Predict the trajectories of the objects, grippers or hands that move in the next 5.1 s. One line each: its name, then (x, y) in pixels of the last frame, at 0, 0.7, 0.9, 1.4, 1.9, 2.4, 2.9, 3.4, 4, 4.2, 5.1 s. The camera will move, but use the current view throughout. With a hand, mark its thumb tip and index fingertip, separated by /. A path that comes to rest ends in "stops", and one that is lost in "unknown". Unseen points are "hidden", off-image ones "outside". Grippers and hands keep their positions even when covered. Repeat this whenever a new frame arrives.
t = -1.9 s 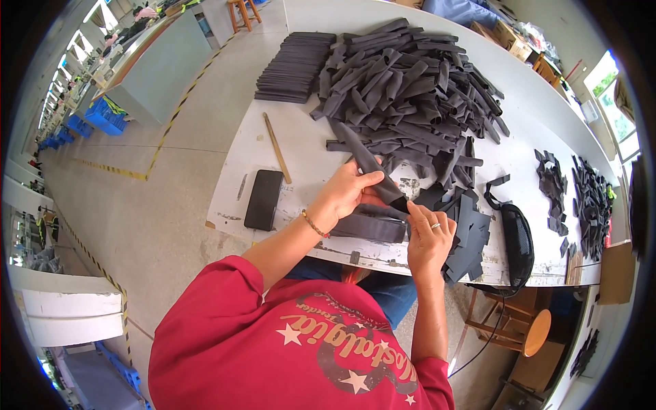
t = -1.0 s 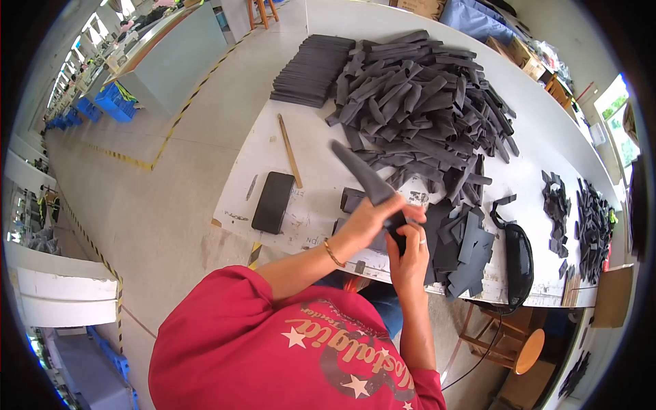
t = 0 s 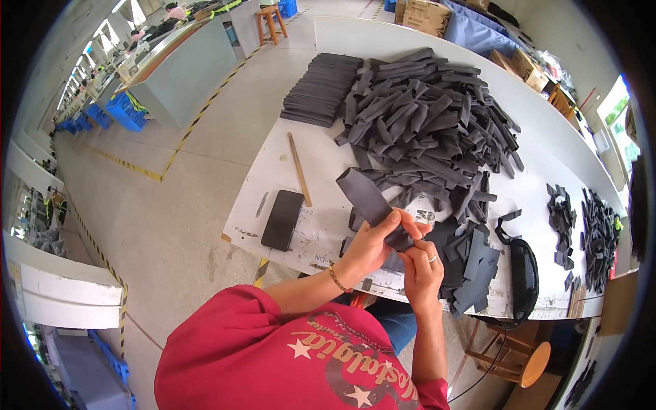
dark gray fabric sleeve: (372, 206) (384, 214) (385, 216) (390, 210) (394, 222) (393, 219) (389, 229) (396, 230) stops
left hand: (395, 213)/(410, 220) (365, 189)/(370, 189) (367, 192)/(373, 192) (361, 184)/(363, 184) (359, 188)/(360, 191) (362, 190)/(365, 196) (364, 221)/(356, 216) (385, 224)/(388, 213) (383, 244)/(385, 239) (387, 230)/(387, 226) (385, 184)/(385, 186)
right hand: (401, 253)/(409, 253) (403, 257)/(409, 256) (404, 259)/(409, 258) (413, 245)/(420, 247) (423, 233)/(420, 233) (421, 234)/(420, 233) (420, 242)/(425, 242) (423, 237)/(425, 235) (421, 260)/(420, 259) (424, 261)/(428, 261) (475, 254)/(475, 251)

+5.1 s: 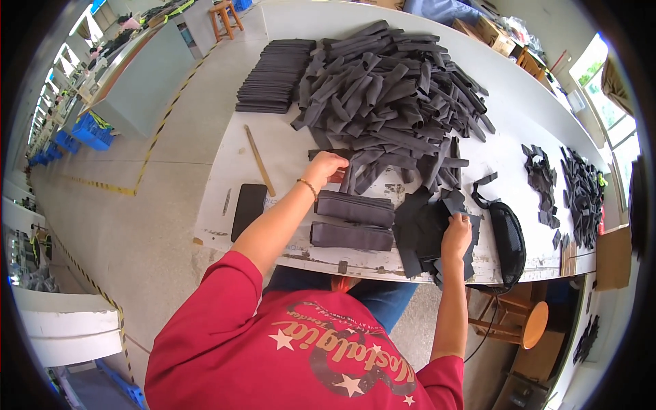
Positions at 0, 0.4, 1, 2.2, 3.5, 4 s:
dark gray fabric sleeve: (348, 174) (341, 165) (333, 173) (342, 187) (345, 186) (326, 181)
black flat insert strip: (454, 208) (436, 211) (372, 226) (380, 218) (384, 218) (368, 230)
left hand: (348, 162)/(348, 164) (348, 157)/(348, 153) (336, 168)/(341, 172) (348, 177)/(354, 183) (346, 176)/(360, 176) (366, 197)/(373, 201)
right hand: (453, 222)/(453, 219) (427, 218)/(439, 215) (375, 242)/(382, 218) (387, 231)/(388, 215) (392, 232)/(390, 215) (363, 233)/(374, 222)

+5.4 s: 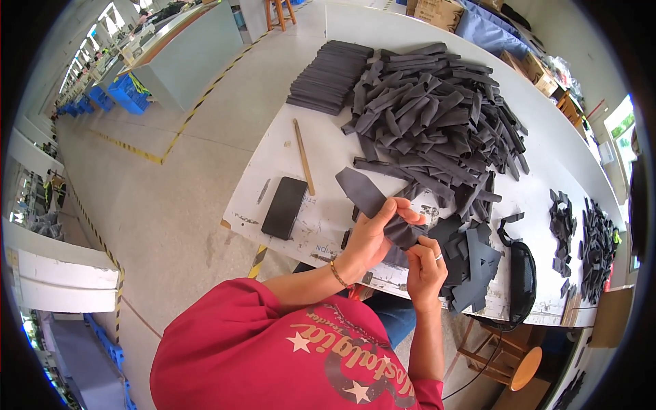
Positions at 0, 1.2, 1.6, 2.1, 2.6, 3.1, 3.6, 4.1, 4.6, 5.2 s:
dark gray fabric sleeve: (376, 205) (382, 209) (392, 216) (392, 223) (395, 223) hidden hidden hidden hidden hidden
small stack of gray fabric sleeves: (393, 253) (393, 253) (393, 253) (393, 253) (393, 253) (384, 237) (386, 260) (387, 259) (376, 257) (378, 256)
left hand: (388, 200)/(406, 204) (383, 194)/(407, 193) (373, 184)/(379, 185) (382, 215)/(382, 206) (383, 216)/(389, 202) (383, 227)/(384, 211) (373, 249)/(382, 236) (372, 255)/(378, 242) (363, 268)/(377, 234) (364, 267)/(380, 236)
right hand: (410, 250)/(414, 250) (419, 237)/(418, 237) (428, 225)/(430, 227) (418, 230)/(426, 228) (413, 237)/(420, 222) (391, 257)/(395, 239) (395, 258)/(400, 249) (421, 252)/(422, 237) (376, 277)/(395, 239) (382, 274)/(400, 239)

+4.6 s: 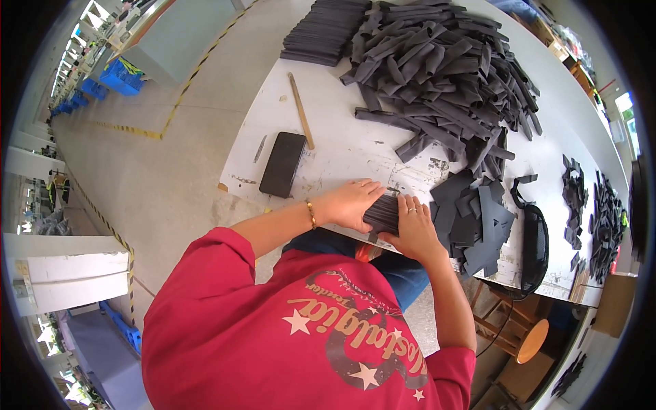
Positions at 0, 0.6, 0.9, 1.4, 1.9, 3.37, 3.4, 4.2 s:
small stack of gray fabric sleeves: (382, 213) (386, 212) (383, 202) (384, 189) (329, 99) (314, 65) (314, 65) (304, 75)
left hand: (369, 226)/(384, 188) (370, 225)/(387, 191) (368, 215)/(391, 173) (386, 177)/(385, 125) (297, 45)/(304, 58) (296, 46)/(294, 46) (296, 47)/(293, 46) (394, 125)/(396, 120)
right hand: (383, 236)/(403, 195) (390, 232)/(409, 194) (378, 227)/(405, 179) (391, 214)/(411, 176) (337, 128)/(353, 91) (307, 84)/(319, 47) (307, 85)/(319, 47) (456, 219)/(458, 216)

